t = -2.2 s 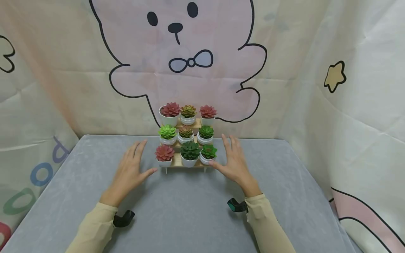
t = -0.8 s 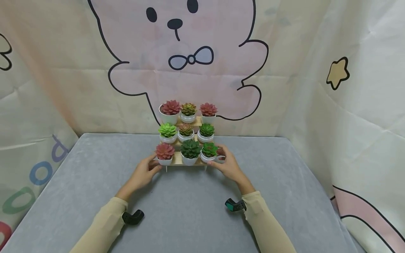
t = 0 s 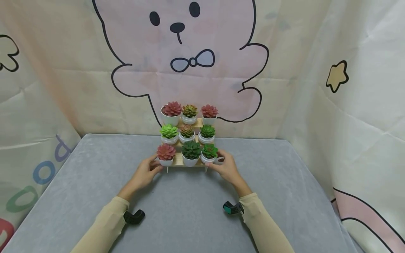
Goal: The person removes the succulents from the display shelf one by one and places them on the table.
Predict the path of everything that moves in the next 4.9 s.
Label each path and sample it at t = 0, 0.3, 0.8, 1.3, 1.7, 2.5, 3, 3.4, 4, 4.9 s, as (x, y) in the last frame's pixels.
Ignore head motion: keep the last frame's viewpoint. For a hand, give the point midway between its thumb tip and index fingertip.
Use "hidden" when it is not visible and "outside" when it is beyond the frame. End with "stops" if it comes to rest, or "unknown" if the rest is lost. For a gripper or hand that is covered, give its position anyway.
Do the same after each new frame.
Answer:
small green succulent in round white pot: (209, 153) (210, 153) (210, 154) (214, 152) (221, 147) (231, 147) (232, 149) (232, 154) stops
right hand: (210, 157) (210, 158) (212, 157) (216, 155) (222, 152) (231, 151) (233, 154) (234, 157) (234, 160) (241, 153)

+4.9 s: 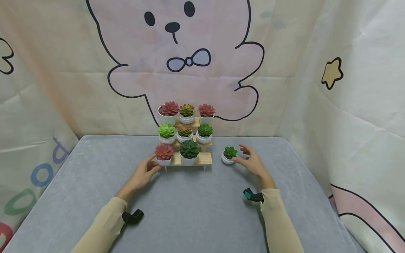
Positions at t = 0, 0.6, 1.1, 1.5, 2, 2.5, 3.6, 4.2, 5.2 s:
right hand: (239, 151) (239, 144) (229, 145) (220, 148) (207, 151) (199, 154) (194, 153) (192, 153) (197, 153)

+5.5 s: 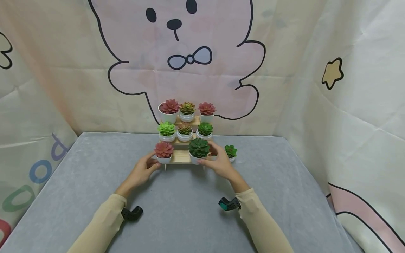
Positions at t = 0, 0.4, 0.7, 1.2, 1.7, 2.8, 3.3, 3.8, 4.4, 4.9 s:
large dark green succulent in white pot: (199, 151) (205, 150) (212, 146) (224, 142) (233, 140) (248, 139) (249, 145) (250, 148) stops
right hand: (201, 151) (208, 150) (215, 147) (226, 143) (238, 140) (250, 140) (251, 146) (253, 149) (253, 151) (252, 152)

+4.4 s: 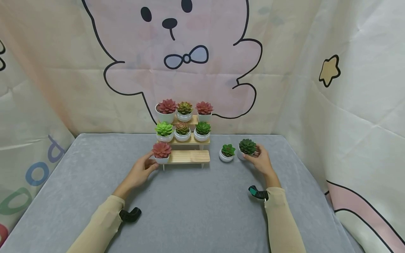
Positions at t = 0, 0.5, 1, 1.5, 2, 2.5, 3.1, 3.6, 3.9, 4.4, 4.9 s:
right hand: (251, 150) (251, 151) (251, 151) (255, 147) (261, 140) (253, 136) (234, 141) (222, 148) (219, 149) (209, 152) (191, 152)

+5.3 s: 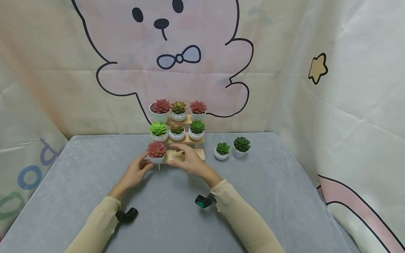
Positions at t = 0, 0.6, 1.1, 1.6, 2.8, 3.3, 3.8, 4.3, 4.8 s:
pink succulent in white pot: (156, 153) (156, 153) (157, 152) (157, 152) (162, 155) (172, 157) (188, 156) (209, 147) (228, 142)
right hand: (171, 154) (165, 152) (163, 152) (161, 153) (167, 156) (177, 158) (194, 156) (214, 148) (233, 145)

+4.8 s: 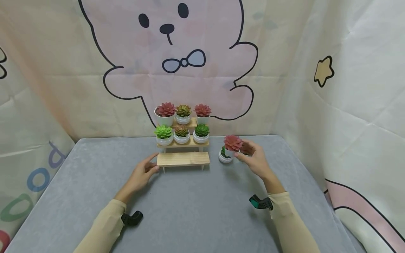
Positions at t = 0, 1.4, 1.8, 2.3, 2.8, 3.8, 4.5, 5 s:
pink succulent in white pot: (233, 145) (266, 140) (266, 144) (265, 148) (263, 150) stops
right hand: (238, 148) (271, 142) (270, 147) (269, 151) (267, 153) (269, 156) (275, 148) (282, 142)

